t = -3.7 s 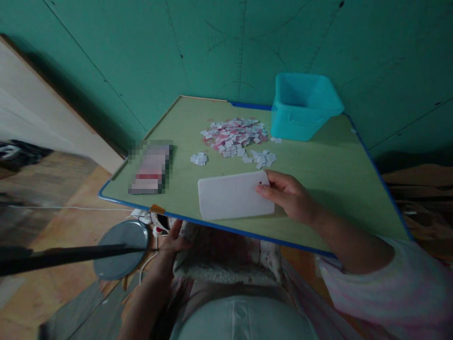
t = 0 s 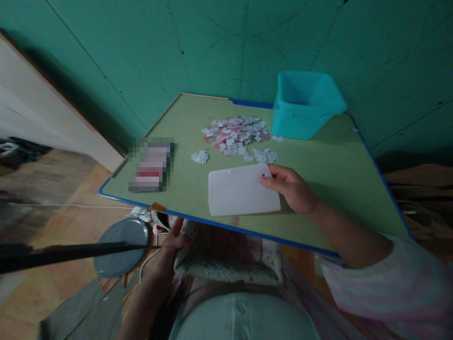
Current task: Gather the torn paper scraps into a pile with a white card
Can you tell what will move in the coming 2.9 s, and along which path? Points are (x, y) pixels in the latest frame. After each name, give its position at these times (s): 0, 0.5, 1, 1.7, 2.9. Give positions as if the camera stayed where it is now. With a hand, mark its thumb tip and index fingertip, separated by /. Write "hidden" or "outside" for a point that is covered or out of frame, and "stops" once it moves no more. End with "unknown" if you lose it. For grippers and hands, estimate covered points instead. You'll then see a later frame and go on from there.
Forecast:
white card: (243, 190) (252, 156) (247, 162) (230, 192) (226, 200)
right hand: (258, 179)/(254, 181) (268, 159)/(267, 157) (263, 166)/(260, 162) (250, 194)/(247, 193) (247, 202)/(244, 200)

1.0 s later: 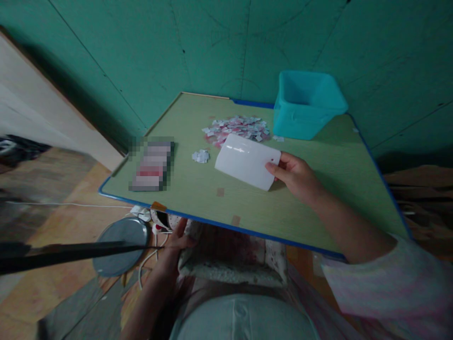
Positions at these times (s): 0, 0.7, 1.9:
white card: (248, 161) (231, 192) (227, 199)
right hand: (264, 166)/(261, 161) (251, 194)/(248, 192) (248, 201)/(245, 199)

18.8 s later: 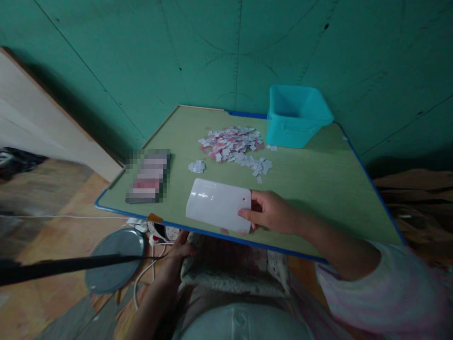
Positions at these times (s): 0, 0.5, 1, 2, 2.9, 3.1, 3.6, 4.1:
white card: (219, 205) (225, 197) (229, 204) (224, 211) (225, 203) (224, 206) (263, 149) (248, 155)
right hand: (239, 215)/(238, 211) (244, 207)/(242, 204) (249, 213)/(247, 210) (245, 222)/(243, 218) (244, 217)/(243, 213) (244, 216)/(243, 214) (275, 156)/(273, 159) (261, 164)/(260, 166)

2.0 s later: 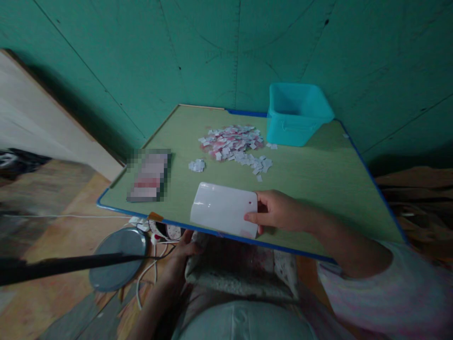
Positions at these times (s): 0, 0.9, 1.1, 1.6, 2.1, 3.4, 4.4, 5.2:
white card: (224, 210) (225, 202) (224, 205) (263, 148) (248, 154) (248, 156) (239, 154) (267, 158)
right hand: (245, 220)/(243, 216) (244, 215)/(243, 211) (244, 215)/(243, 212) (275, 155)/(273, 157) (261, 162)/(260, 165) (265, 160)/(263, 160) (254, 164)/(252, 164) (289, 155)/(293, 164)

